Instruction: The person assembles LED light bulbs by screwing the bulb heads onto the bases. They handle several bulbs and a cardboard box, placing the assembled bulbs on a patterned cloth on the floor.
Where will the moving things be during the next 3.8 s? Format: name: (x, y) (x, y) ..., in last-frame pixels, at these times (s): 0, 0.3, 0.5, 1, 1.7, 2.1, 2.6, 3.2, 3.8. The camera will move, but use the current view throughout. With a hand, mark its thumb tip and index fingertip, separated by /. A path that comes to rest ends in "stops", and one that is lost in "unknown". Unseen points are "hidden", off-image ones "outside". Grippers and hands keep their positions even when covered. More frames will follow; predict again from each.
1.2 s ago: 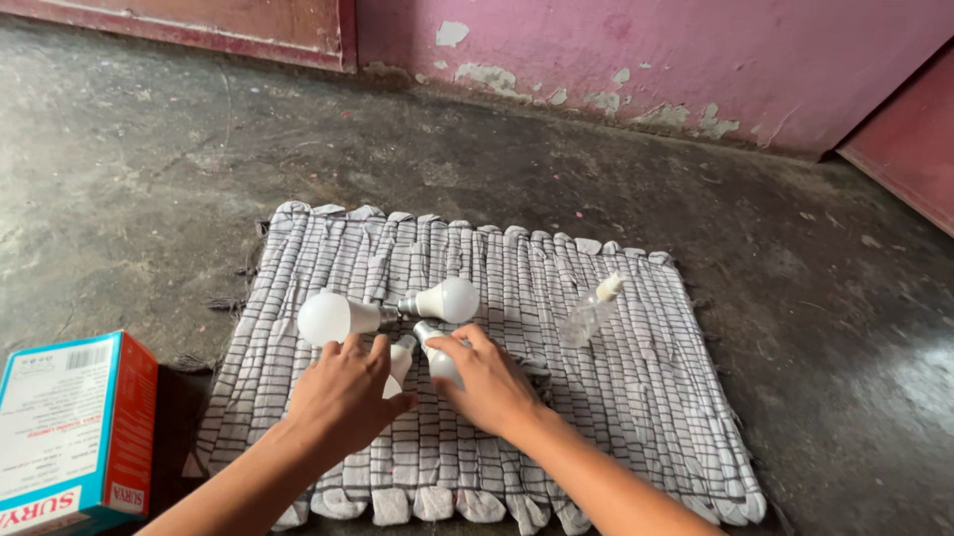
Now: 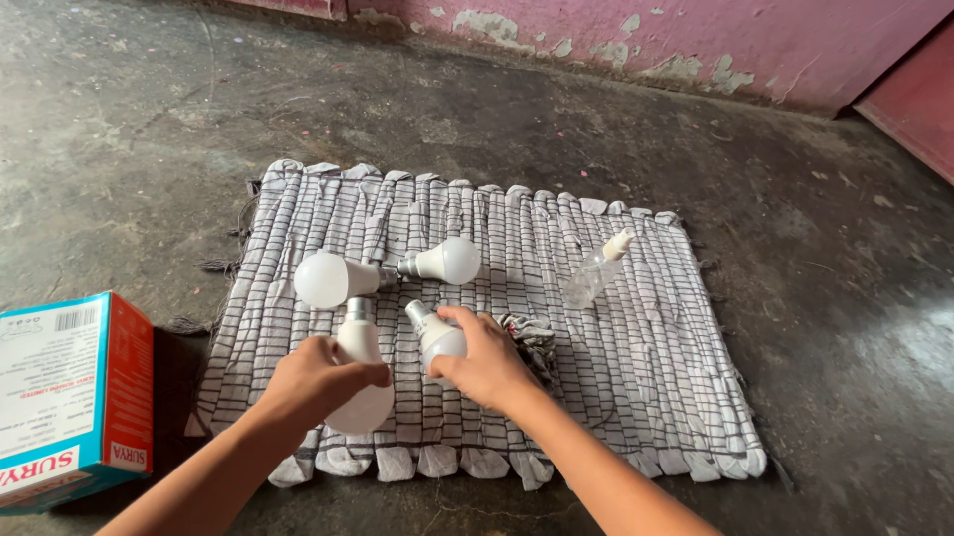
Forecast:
large white LED bulb: (359, 378) (373, 365) stops
large white LED bulb: (337, 278) (337, 278) (337, 278) (348, 275) (343, 315) (343, 315) hidden hidden hidden
small white LED bulb: (447, 262) (447, 262) (447, 262) (432, 261) (477, 286) stops
clear plastic spray bottle: (593, 272) (593, 272) (593, 272) (593, 272) (593, 272) (593, 272) (582, 289) (518, 288) (539, 273)
left hand: (385, 381)/(352, 368) (406, 350)/(342, 346) (391, 314)/(325, 297) (351, 292)/(318, 263) (488, 290)/(450, 239) (602, 275)/(600, 201) (592, 282)/(594, 242) (521, 283)/(525, 251) (532, 286)/(539, 211)
right hand: (431, 371)/(443, 306) (420, 368)/(444, 308) (429, 323)/(457, 270) (436, 282)/(446, 243) (593, 244)/(604, 201) (711, 254)/(700, 204) (673, 230)/(661, 207) (578, 256)/(555, 227) (591, 238)/(569, 191)

